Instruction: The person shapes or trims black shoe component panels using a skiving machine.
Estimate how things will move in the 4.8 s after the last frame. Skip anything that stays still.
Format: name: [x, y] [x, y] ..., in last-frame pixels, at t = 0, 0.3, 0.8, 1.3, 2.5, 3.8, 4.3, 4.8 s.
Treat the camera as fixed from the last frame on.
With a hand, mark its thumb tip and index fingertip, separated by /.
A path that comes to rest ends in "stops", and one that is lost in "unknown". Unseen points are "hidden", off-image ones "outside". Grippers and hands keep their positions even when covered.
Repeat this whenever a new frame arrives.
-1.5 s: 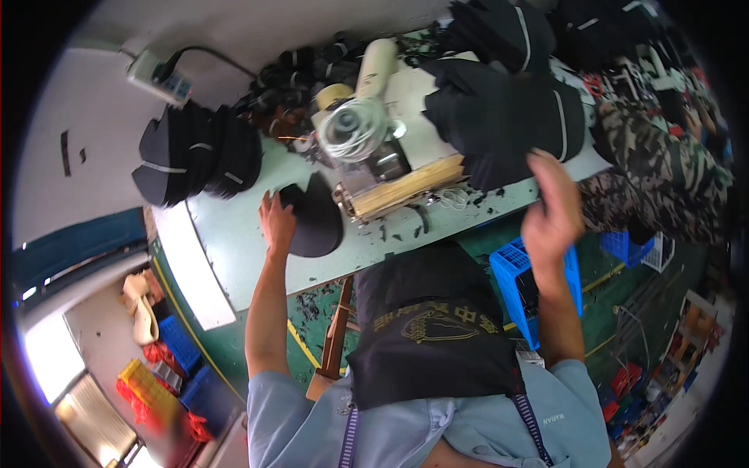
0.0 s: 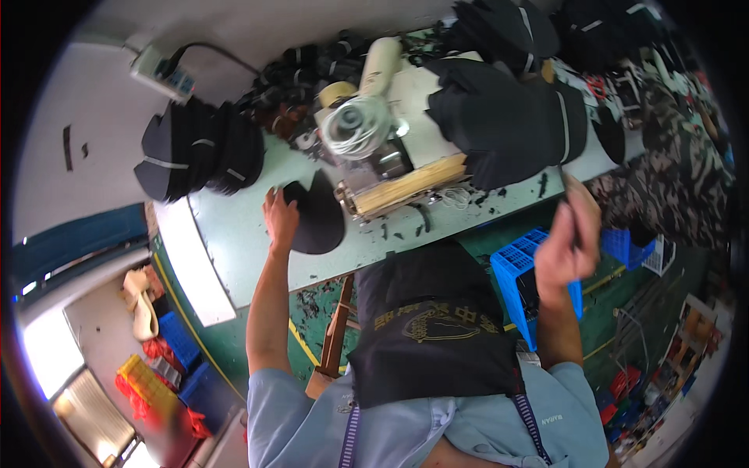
black shoe panel: [314, 218] [312, 218] [388, 224] [428, 226] hidden hidden hidden hidden
black shoe panel: hidden hidden [303, 222] [303, 222] [393, 225] hidden hidden hidden
stack of black shoe panels: [489, 121] [489, 121] [489, 121] [489, 121] [489, 121] [489, 127] [506, 203] [499, 250]
left hand: [290, 203]/[279, 188] [293, 221]/[293, 214] [360, 185]/[354, 183] [327, 170]/[325, 170] [361, 177]/[354, 176] [467, 99]/[430, 96] [455, 137]/[450, 137] [441, 212]/[447, 194]
right hand: [553, 207]/[564, 176] [454, 237]/[441, 229] [422, 202]/[412, 191] [477, 236]/[515, 190] [422, 192]/[411, 180] [529, 133]/[537, 111] [542, 230]/[532, 192] [544, 268]/[535, 216]

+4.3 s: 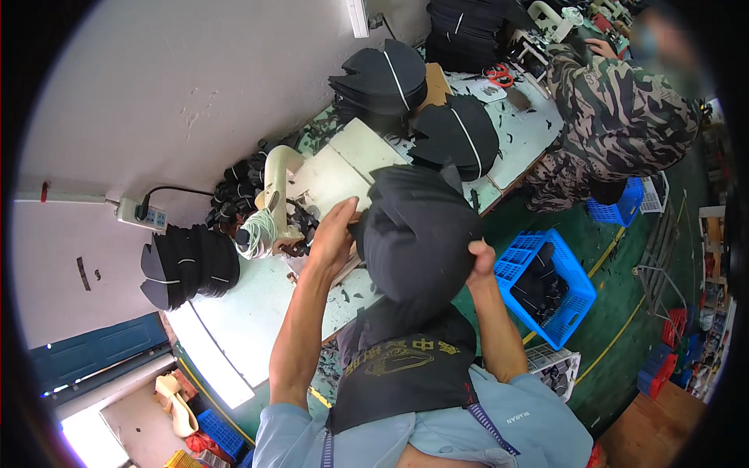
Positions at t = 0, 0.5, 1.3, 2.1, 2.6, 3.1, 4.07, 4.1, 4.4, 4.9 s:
stack of black shoe panels: [418, 240] [408, 284] [397, 284] [362, 360] [347, 362] [341, 355] [346, 357] [349, 353] [411, 298] [460, 137]
white elastic band: hidden hidden hidden hidden [394, 246] [377, 271] [334, 330] [342, 324] [435, 286] [473, 140]
left hand: [354, 203]/[360, 201] [345, 272]/[347, 257] [371, 267]/[361, 252] [330, 363]/[342, 342] [319, 360]/[324, 340] [311, 350]/[323, 321] [343, 346]/[351, 319] [343, 338]/[352, 312] [391, 276]/[393, 257] [448, 119]/[437, 107]
right hand: [468, 246]/[451, 215] [479, 281]/[457, 237] [428, 275]/[432, 244] [391, 279]/[391, 276] [402, 251]/[403, 247] [376, 281]/[376, 274] [370, 362]/[349, 332] [380, 364]/[360, 334] [478, 343]/[465, 314] [522, 248]/[523, 226]

